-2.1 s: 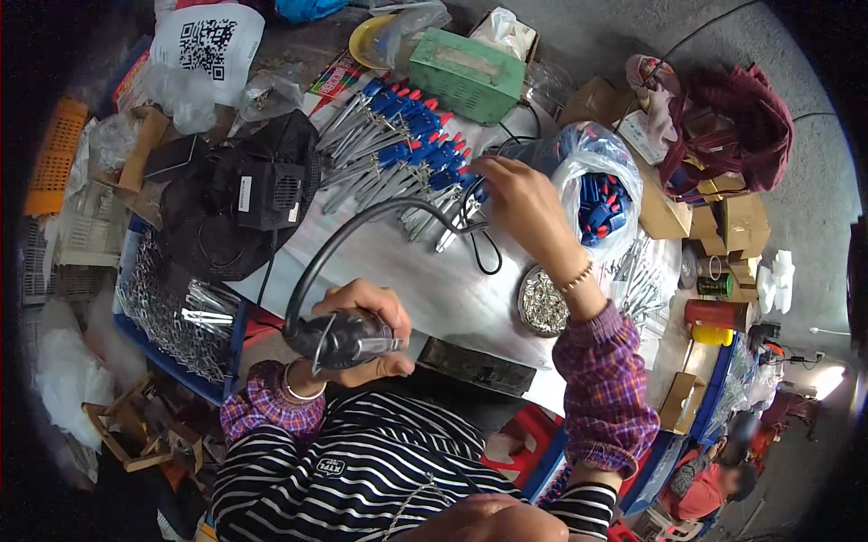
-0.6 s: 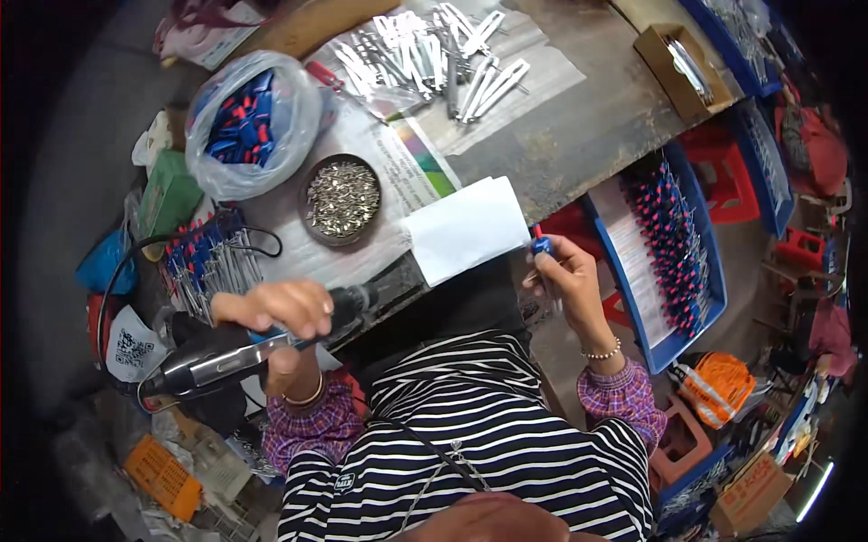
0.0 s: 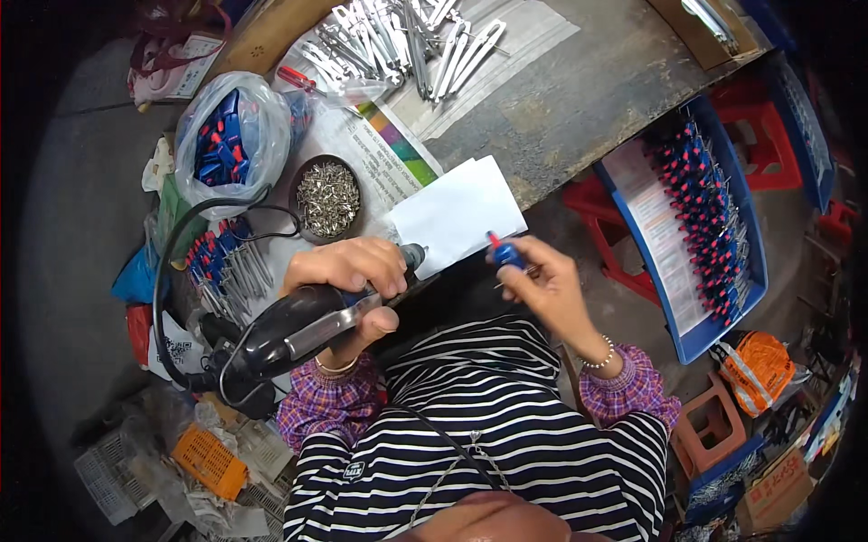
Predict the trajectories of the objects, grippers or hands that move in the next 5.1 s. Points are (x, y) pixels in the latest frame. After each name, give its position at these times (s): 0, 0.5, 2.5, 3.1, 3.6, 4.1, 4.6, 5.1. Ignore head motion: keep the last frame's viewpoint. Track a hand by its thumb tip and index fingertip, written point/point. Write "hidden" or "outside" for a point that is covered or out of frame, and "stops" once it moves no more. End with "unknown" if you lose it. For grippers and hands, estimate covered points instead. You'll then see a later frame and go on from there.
black corded electric screwdriver: (325, 314) (333, 332) (363, 352) (389, 356) (367, 335) (290, 339) (299, 330) (314, 321)
metal compass with blue head and red tip: (509, 257) (454, 261) (450, 263) (448, 262) (443, 256) (654, 266) (774, 289) (772, 272)
left hand: (395, 326)/(353, 277) (399, 354)/(357, 301) (431, 365)/(383, 330) (469, 354)/(431, 322) (389, 356)/(346, 319) (278, 364)/(260, 330) (301, 341)/(283, 305) (317, 320)/(303, 297)
right hand: (502, 272)/(494, 255) (448, 271)/(448, 286) (445, 274)/(444, 289) (444, 273)/(442, 288) (438, 268)/(436, 281) (639, 281)/(647, 256) (773, 286)/(773, 276) (762, 264)/(766, 255)

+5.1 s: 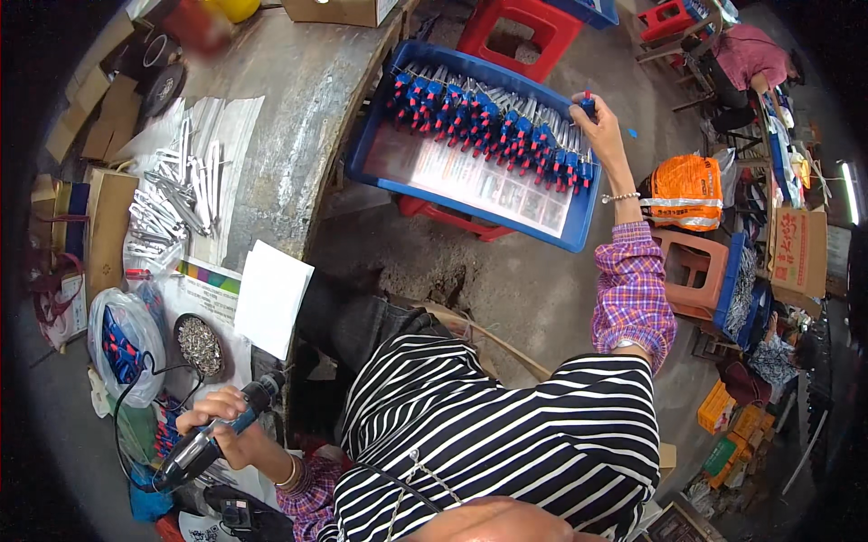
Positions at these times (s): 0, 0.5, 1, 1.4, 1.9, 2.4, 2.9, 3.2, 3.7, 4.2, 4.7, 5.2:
black corded electric screwdriver: (217, 431) (223, 425) (225, 426) (222, 447) (255, 526) (258, 536) (237, 536) (228, 531) (205, 462) (212, 434) (178, 400) (190, 432)
metal compass with blue head and red tip: (587, 107) (572, 133) (565, 153) hidden hidden hidden hidden hidden hidden hidden hidden hidden
metal compass with blue head and red tip: hidden hidden hidden hidden hidden (179, 418) (168, 421) (106, 378) (326, 324) (311, 331) (314, 341) (304, 336)
left hand: (217, 429)/(203, 419) (222, 422)/(209, 413) (229, 423)/(213, 412) (229, 445)/(214, 434) (269, 507)/(243, 501) (264, 516)/(243, 512) (254, 534)/(234, 522) (245, 535)/(223, 521) (234, 455)/(207, 435) (249, 425)/(212, 408) (205, 367)/(173, 363) (225, 438)/(189, 419)
right hand: (572, 110)/(571, 101) (574, 141)/(566, 118) (571, 161)/(564, 141) (587, 138)/(582, 122) (241, 235)/(213, 242) (169, 419)/(168, 420) (168, 416)/(165, 420) (122, 391)/(102, 377) (322, 332)/(317, 330) (309, 341)/(315, 345) (315, 352)/(317, 354) (305, 346)/(313, 355)

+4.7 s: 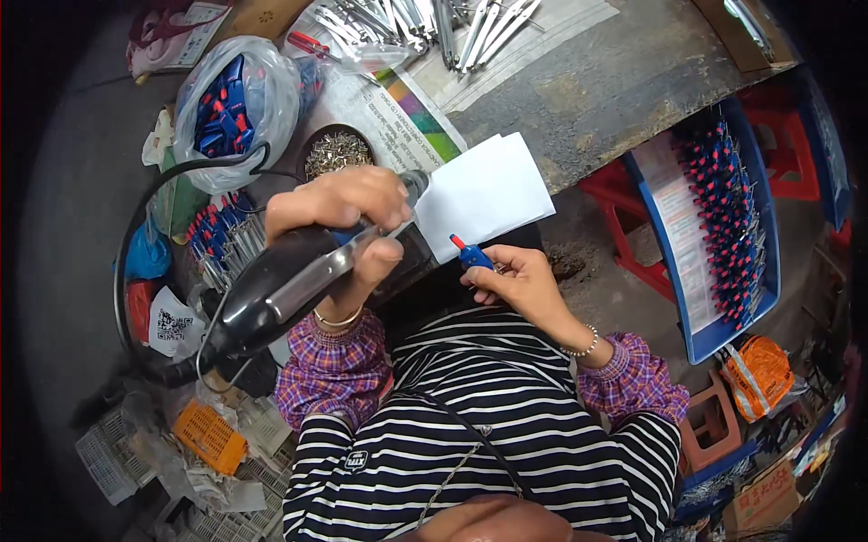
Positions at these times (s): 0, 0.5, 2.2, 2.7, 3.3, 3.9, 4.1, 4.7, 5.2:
black corded electric screwdriver: (315, 266) (308, 323) (391, 357) (371, 368) (417, 366) (410, 367) (406, 342) (301, 351) (301, 342)
metal compass with blue head and red tip: (476, 260) (469, 247) (467, 250) (466, 249) (465, 252) (461, 249) (451, 244) (511, 269) (781, 317)
left hand: (399, 250)/(342, 208) (366, 360)/(318, 305) (463, 368)/(419, 348) (438, 403)/(388, 353) (482, 371)/(457, 359) (484, 371)/(453, 345) (451, 377)/(411, 333) (279, 388)/(256, 349) (295, 358)/(279, 324)
right hand: (472, 274)/(466, 273) (465, 259)/(461, 270) (459, 264)/(455, 273) (459, 260)/(455, 271) (460, 261)/(453, 269) (457, 260)/(452, 269) (445, 254)/(442, 267) (508, 290)/(500, 256) (775, 301)/(776, 290)

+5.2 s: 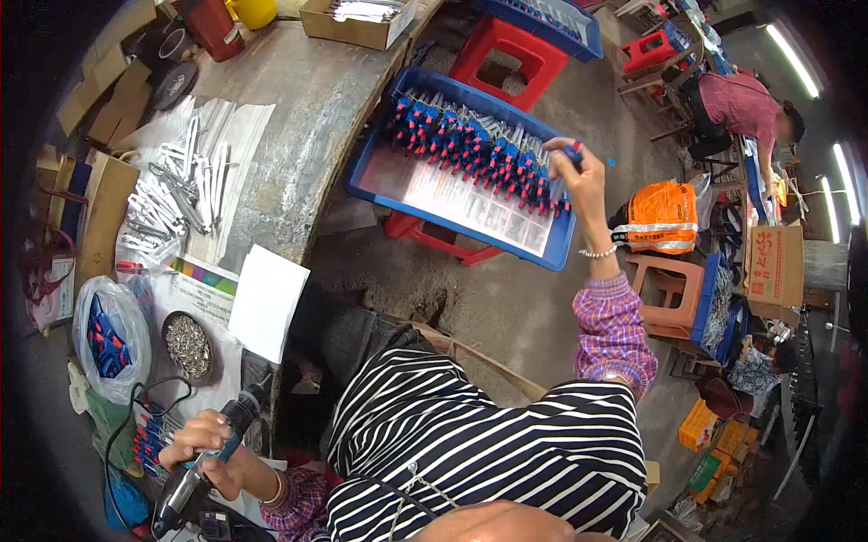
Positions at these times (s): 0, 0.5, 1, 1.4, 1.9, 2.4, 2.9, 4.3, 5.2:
black corded electric screwdriver: (206, 458) (210, 443) (211, 439) (210, 440) (210, 437) (214, 438) (214, 435) (226, 539) (239, 539)
metal compass with blue head and red tip: (571, 157) (603, 136) (594, 131) (592, 134) (598, 136) (585, 145) (546, 171) hidden hidden
left hand: (207, 469)/(187, 452) (206, 452)/(189, 435) (206, 443)/(192, 430) (209, 443)/(191, 432) (210, 443)/(193, 432) (211, 443)/(196, 431) (214, 440)/(198, 428) (237, 512)/(214, 513) (243, 526)/(223, 519)
right hand: (551, 154)/(545, 148) (598, 130)/(595, 120) (586, 126)/(590, 118) (584, 133)/(595, 123) (589, 134)/(600, 127) (574, 138)/(587, 138) (537, 171)/(546, 158) (339, 217)/(307, 217) (165, 395)/(161, 403)

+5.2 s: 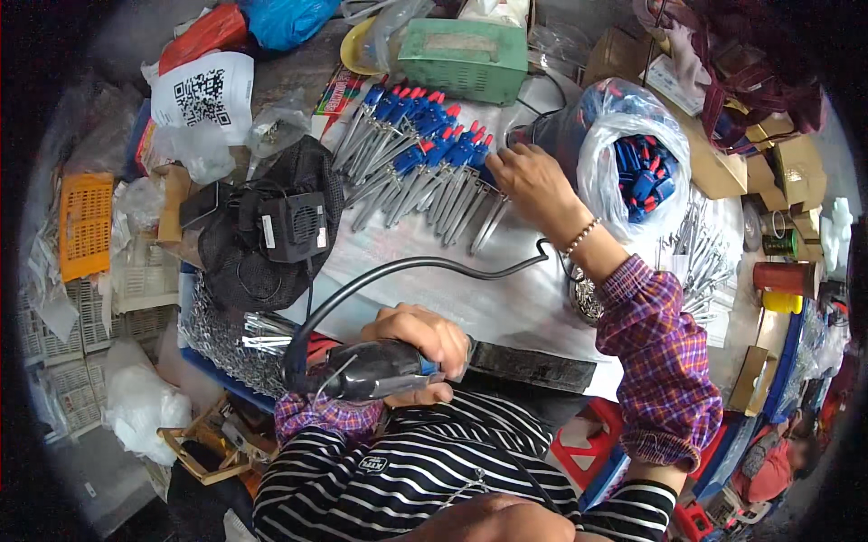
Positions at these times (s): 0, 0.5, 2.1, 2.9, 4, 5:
black corded electric screwdriver: (387, 369) (389, 370) (638, 445) (646, 458) (650, 454) (651, 464)
metal compass with blue head and red tip: (499, 183) (528, 184) (577, 385) stops
left hand: (450, 406)/(437, 355) (449, 402)/(433, 358) (618, 477)/(644, 442) (632, 473)/(647, 461) (629, 479)/(655, 452) (631, 470)/(662, 456)
right hand: (510, 179)/(498, 165) (542, 202)/(533, 191) (574, 391)/(562, 391) stops

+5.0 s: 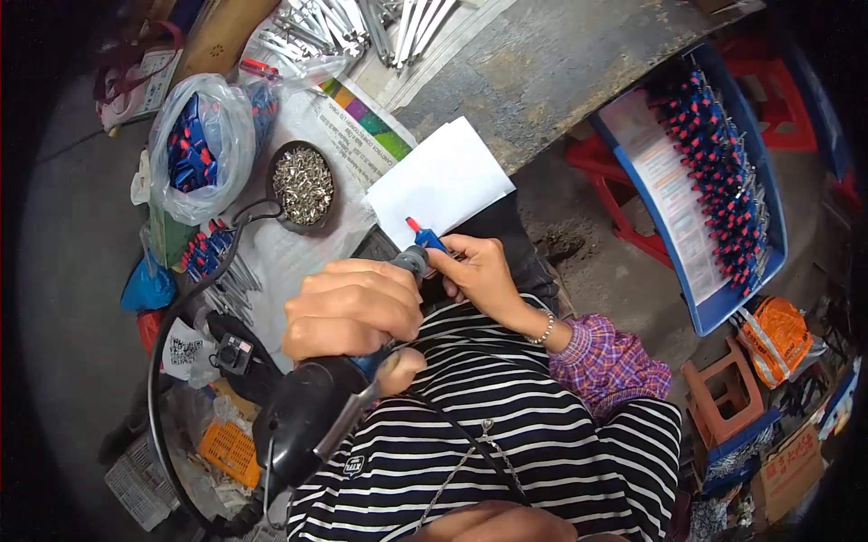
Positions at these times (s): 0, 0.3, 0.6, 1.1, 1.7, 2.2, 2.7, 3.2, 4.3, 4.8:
black corded electric screwdriver: (346, 373) (335, 363) (300, 367) (288, 377) (298, 386) (306, 388) (312, 405) (312, 427) (264, 418) (259, 422)
metal compass with blue head and red tip: (431, 243) (421, 238) (429, 240) (488, 260) (746, 270) (785, 277) (778, 267) hidden hidden hidden
left hand: (430, 359)/(379, 339) (390, 383)/(338, 339) (303, 401)/(273, 375) (289, 395)/(261, 375) (303, 398)/(275, 381) (303, 401)/(279, 381) (314, 412)/(294, 395) (336, 423)/(307, 409) (277, 418)/(254, 407) (274, 411)/(255, 404)
right hand: (428, 254)/(426, 264) (416, 250)/(416, 260) (421, 253)/(426, 262) (476, 285)/(470, 247) (728, 277)/(736, 242) (778, 281)/(786, 259) (775, 267)/(785, 256) (759, 266)/(763, 247) (524, 173)/(504, 139) (516, 178)/(498, 147)

